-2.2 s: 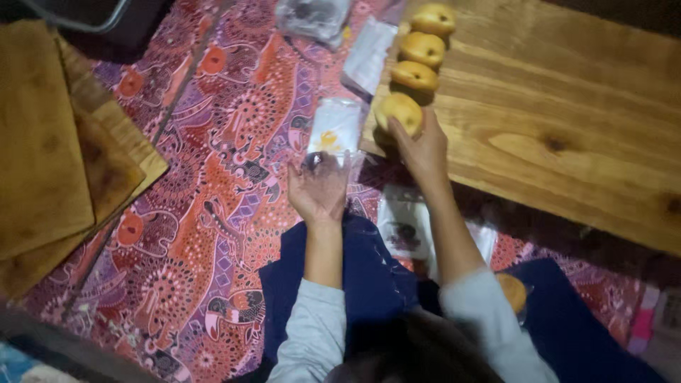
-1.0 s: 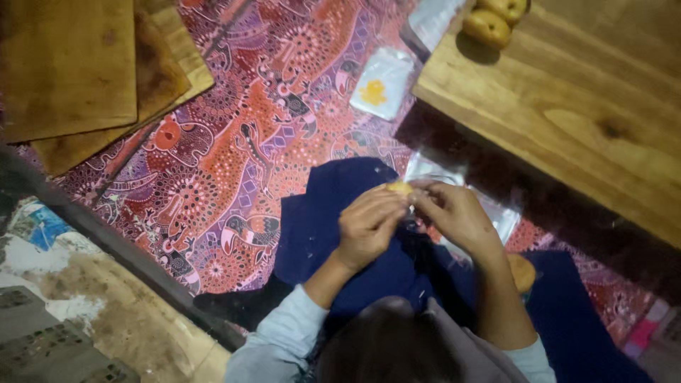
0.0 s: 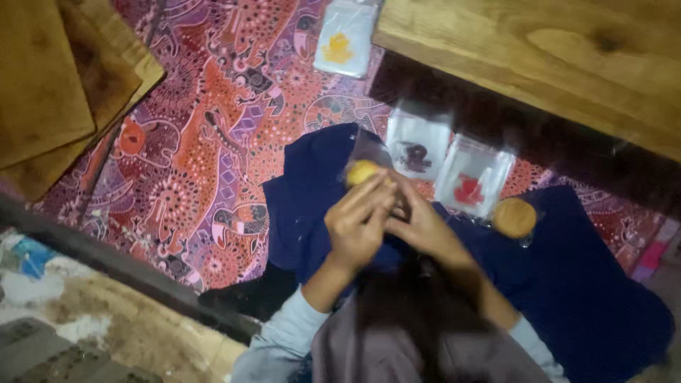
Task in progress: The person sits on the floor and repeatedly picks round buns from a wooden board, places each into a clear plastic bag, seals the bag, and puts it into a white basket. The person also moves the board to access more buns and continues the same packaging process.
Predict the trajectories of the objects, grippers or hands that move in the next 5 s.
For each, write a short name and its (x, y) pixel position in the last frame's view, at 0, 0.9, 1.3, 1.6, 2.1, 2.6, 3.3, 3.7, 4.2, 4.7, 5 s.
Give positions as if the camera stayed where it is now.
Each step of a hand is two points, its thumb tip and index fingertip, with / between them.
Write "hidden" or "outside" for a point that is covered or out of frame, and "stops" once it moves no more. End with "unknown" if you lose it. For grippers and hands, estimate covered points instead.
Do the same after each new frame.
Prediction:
round golden bun: (362, 174) (398, 181) (510, 215) (519, 221) stops
round golden bun: outside outside outside outside outside outside (389, 75) (416, 80) (369, 212) (374, 214) (372, 181)
clear bag with brown logo: (365, 162) (398, 181) (510, 214) (521, 221) stops
clear bag with brown logo: (417, 146) (417, 146) (420, 149) (441, 150) (475, 124) (348, 66) (391, 77) (420, 88) (373, 196) (373, 205) (377, 169)
left hand: (370, 197)/(368, 183) (382, 189)/(379, 195) (415, 137)/(417, 125) (445, 149)/(446, 134) (450, 129)/(454, 121) (334, 68)/(318, 49) (351, 69)/(380, 46) (431, 152)/(433, 137) (344, 183)/(353, 179) (349, 192)/(353, 184) (379, 200)/(385, 189)
right hand: (390, 213)/(388, 179) (423, 185)/(429, 173) (518, 201)/(530, 188) (454, 138)/(463, 129) (455, 126)/(466, 93) outside (374, 101)/(415, 51) (406, 104)/(437, 64) (378, 208)/(387, 196) (379, 175)/(374, 152) (393, 208)/(389, 178)

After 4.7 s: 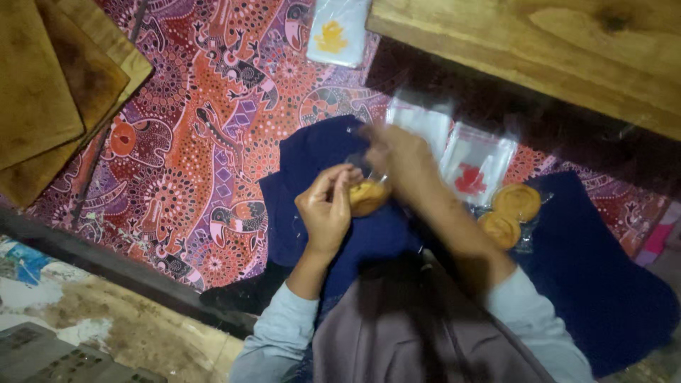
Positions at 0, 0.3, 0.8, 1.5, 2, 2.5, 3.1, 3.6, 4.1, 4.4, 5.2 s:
round golden bun: (517, 202) (517, 202) (517, 202) (517, 202) (517, 202) (517, 202) (534, 198) (543, 198) hidden hidden hidden
round golden bun: (366, 197) (363, 163) (385, 166) (517, 256) outside outside hidden hidden hidden hidden hidden
bun in a clear bag: (498, 229) (498, 229) (498, 229) (498, 229) (502, 224) (614, 266) outside hidden hidden hidden hidden
clear bag with brown logo: (519, 202) (519, 202) (519, 202) (519, 202) (519, 202) (519, 202) (538, 198) (544, 198) hidden hidden hidden
clear bag with brown logo: (366, 188) (369, 151) (385, 160) (519, 253) outside outside hidden hidden hidden hidden hidden
clear bag with brown logo: (418, 126) (418, 126) (418, 126) (418, 126) (418, 126) (418, 126) (418, 126) (418, 126) (417, 127) (407, 121) (436, 102)
left hand: (342, 176)/(346, 168) (373, 183)/(379, 172) (349, 171)/(351, 179) (471, 235)/(461, 235) (496, 238)/(529, 206) (607, 234)/(621, 248) (526, 225)/(556, 185) (550, 202)/(555, 192) (432, 121)/(428, 108) (409, 102)/(404, 100) (408, 78)/(403, 49)
right hand: (374, 158)/(368, 134) (388, 191)/(384, 161) (418, 159)/(411, 167) (484, 266)/(494, 202) outside (659, 294)/outside outside outside (649, 260)/outside (627, 215)/(664, 193) (446, 101)/(458, 76)

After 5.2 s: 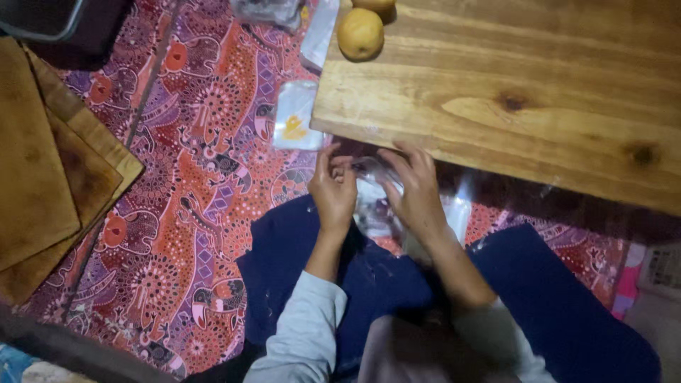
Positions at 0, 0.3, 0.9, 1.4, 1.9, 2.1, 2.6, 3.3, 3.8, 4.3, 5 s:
round golden bun: (361, 34) (361, 34) (366, 39) (320, 131) (323, 152) (329, 173) (313, 279) (314, 281) (336, 254) (327, 246) (472, 224)
clear bag with brown logo: (370, 191) (368, 148) (292, 127) (301, 127) (317, 159) (324, 180) (315, 279) (313, 279) (334, 248) (329, 244) (471, 224)
left hand: (348, 167)/(340, 145) (373, 189)/(362, 169) (269, 127)/(276, 118) (297, 142)/(304, 119) (355, 200)/(327, 188) (361, 231)/(347, 209) (337, 286)/(308, 257) (312, 251)/(312, 238) (317, 265)/(307, 251) (304, 250)/(310, 256) (398, 186)/(395, 171)
right hand: (381, 187)/(386, 166) (368, 161)/(373, 132) (356, 63)/(389, 35) (309, 166)/(329, 116) (332, 180)/(344, 139) (340, 192)/(349, 151) (336, 246)/(332, 245) (319, 251)/(307, 236) (356, 270)/(353, 237) (374, 227)/(368, 231) (482, 209)/(481, 211)

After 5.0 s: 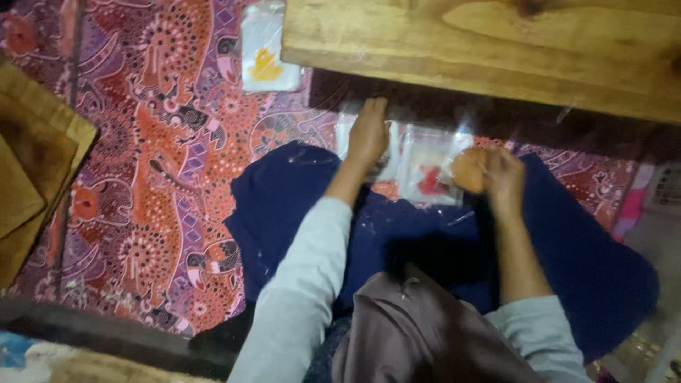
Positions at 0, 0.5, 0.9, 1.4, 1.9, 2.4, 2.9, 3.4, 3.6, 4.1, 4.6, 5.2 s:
round golden bun: (470, 169) (508, 194) stops
round golden bun: hidden hidden hidden hidden outside (279, 34) (289, 125) (296, 246) (304, 245) (320, 207) (316, 212) (468, 255)
clear bag with brown logo: (468, 169) (507, 195) stops
clear bag with brown logo: (367, 144) (386, 146) (377, 157) (360, 112) (251, 53) (290, 44) (299, 128) (302, 226) (308, 236) (323, 196) (320, 206) (464, 257)
left hand: (388, 129)/(385, 112) (384, 134)/(380, 122) (356, 133)/(353, 129) (342, 128)/(319, 92) (212, 49)/(232, 37) (275, 56)/(284, 27) (350, 184)/(337, 156) (286, 200)/(293, 192) (295, 203)/(301, 198) (290, 203)/(291, 186) (290, 218)/(296, 227) (419, 243)/(412, 245)
right hand: (482, 151)/(480, 154) (400, 125)/(403, 118) (387, 141)/(384, 128) (349, 136)/(342, 94) outside (291, 80)/(311, 10) (327, 143)/(315, 90) (304, 216)/(300, 204) (310, 199)/(297, 180) (342, 210)/(334, 182) (353, 188)/(353, 195) (447, 256)/(453, 204)

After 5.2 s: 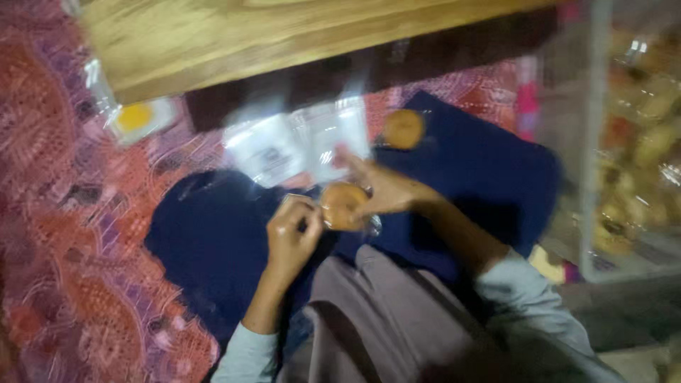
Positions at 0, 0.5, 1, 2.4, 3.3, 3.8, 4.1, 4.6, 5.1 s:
round golden bun: (403, 129) (403, 141) (575, 199) hidden hidden hidden hidden hidden hidden
round golden bun: (344, 205) outside outside outside hidden hidden hidden hidden hidden
clear bag with brown logo: (403, 130) (406, 144) (574, 199) hidden hidden hidden hidden hidden hidden
clear bag with brown logo: (347, 209) outside outside outside hidden hidden hidden hidden hidden
long knotted wooden board: (277, 30) (277, 30) (277, 30) (277, 30) outside outside outside outside outside
left hand: (315, 215)/(310, 220) (396, 166)/(418, 122) (555, 170)/(564, 187) (436, 187)/(436, 187) (151, 121)/(137, 125) (105, 128)/(92, 121) outside (69, 292)/(64, 289) (137, 164)/(136, 161)
right hand: (351, 214)/(338, 167) (659, 201)/(665, 175) (595, 222)/(630, 183) (597, 118)/(590, 102) unknown

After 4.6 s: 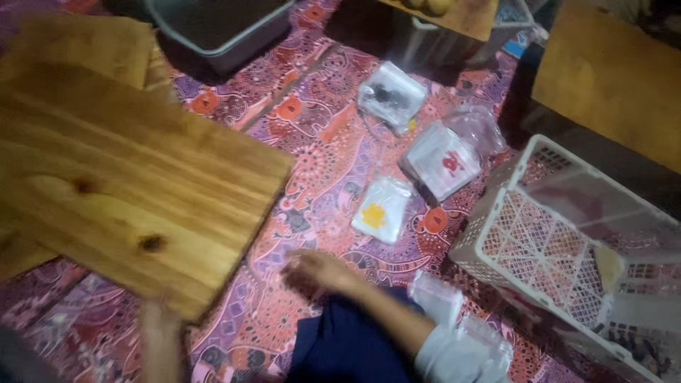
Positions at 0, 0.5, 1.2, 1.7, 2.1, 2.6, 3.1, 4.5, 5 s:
clear bag with red logo: (484, 343) (484, 343) (484, 343) (484, 343) (484, 343) (484, 343) (484, 343) (425, 358) outside
long knotted wooden board: (112, 181) (125, 247) stops
wooden tray of buns: (442, 11) (442, 11) (368, 18) (417, 109) (453, 163) (499, 273) (540, 331) (547, 284) (575, 329)
left hand: (161, 285)/(158, 276) (296, 252)/(295, 248) (319, 263)/(318, 261) (295, 161)/(316, 161) (333, 202)/(344, 202) (374, 345)/(381, 339) outside (434, 341)/(436, 333) outside
right hand: (303, 254)/(297, 250) (419, 116)/(414, 119) (426, 81)/(421, 81) (500, 228)/(492, 230) (525, 306)/(518, 300) (626, 370)/(611, 372) outside outside outside

